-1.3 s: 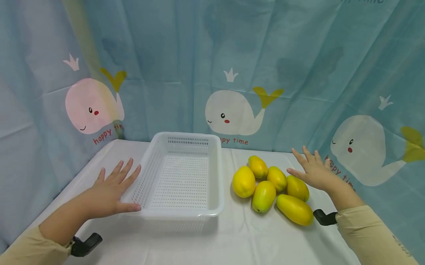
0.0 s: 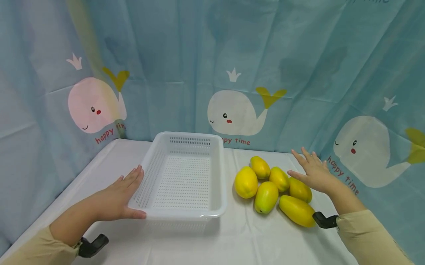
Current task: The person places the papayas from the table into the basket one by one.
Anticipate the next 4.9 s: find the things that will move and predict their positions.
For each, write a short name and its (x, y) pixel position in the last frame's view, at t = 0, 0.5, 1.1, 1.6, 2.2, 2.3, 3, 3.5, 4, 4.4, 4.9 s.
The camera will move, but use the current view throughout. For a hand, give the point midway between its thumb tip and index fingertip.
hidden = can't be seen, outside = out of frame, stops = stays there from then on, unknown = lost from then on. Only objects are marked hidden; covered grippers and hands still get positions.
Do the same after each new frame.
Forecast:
yellow papaya: (297, 211) (297, 211) (297, 211) (297, 211) (297, 211) (297, 211) (297, 210) (297, 209) (303, 204) (303, 197) (298, 181)
right hand: (288, 162) (294, 167) (302, 186) (306, 198) (302, 209) (301, 209) (299, 211) (300, 208) (308, 203) (308, 197) (303, 182)

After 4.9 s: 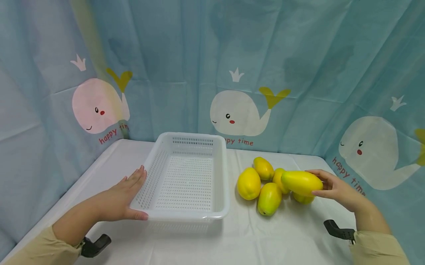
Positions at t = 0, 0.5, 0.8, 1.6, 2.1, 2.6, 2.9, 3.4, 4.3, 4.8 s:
yellow papaya: (302, 183) (291, 168) (282, 160) (243, 150) (218, 152) (197, 159) (192, 162) (189, 164) (192, 194) (192, 194)
right hand: (307, 184) (296, 168) (287, 162) (247, 150) (220, 151) (200, 157) (193, 161) (189, 163) (191, 162) (207, 158)

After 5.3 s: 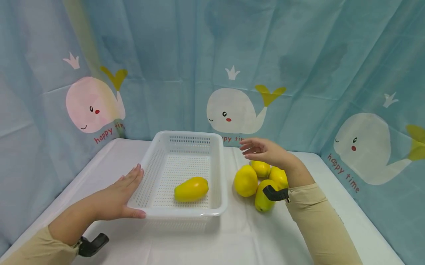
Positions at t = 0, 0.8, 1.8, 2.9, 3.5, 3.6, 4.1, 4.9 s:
yellow papaya: (300, 187) (300, 187) (299, 188) (303, 195) (302, 196) (302, 197) (301, 194) (304, 185)
right hand: (238, 152) (285, 163) (295, 178) (302, 194) (301, 197) (302, 196) (305, 191) (309, 183)

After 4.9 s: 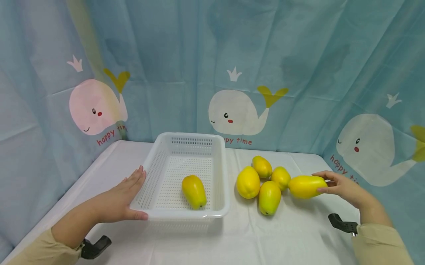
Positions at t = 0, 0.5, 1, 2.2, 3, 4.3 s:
yellow papaya: (307, 186) (301, 173) (280, 157) (214, 156) (180, 178) (180, 178)
right hand: (312, 184) (307, 170) (286, 154) (215, 151) (205, 155) (242, 151)

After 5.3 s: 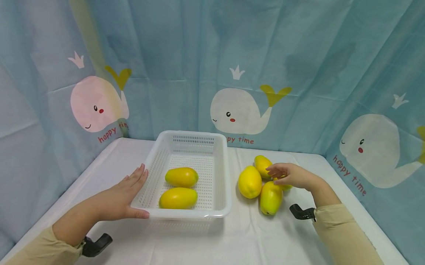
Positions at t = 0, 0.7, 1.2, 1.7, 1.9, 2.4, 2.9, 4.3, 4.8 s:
yellow-green papaya: (271, 198) (269, 200) (270, 201) (269, 205) (268, 205) (269, 205) (275, 201) (263, 170) (241, 159)
right hand: (267, 178) (271, 189) (274, 196) (272, 201) (272, 203) (272, 203) (279, 199) (268, 169) (244, 159)

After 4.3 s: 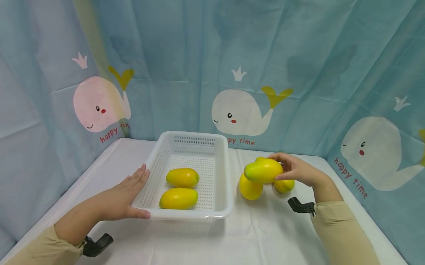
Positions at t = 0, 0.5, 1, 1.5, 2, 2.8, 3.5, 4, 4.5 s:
yellow-green papaya: (264, 171) (242, 160) (221, 160) (213, 165) (213, 172) (201, 186) stops
right hand: (269, 171) (245, 160) (223, 159) (214, 163) (216, 163) (222, 163) (247, 160) (266, 162) (283, 169)

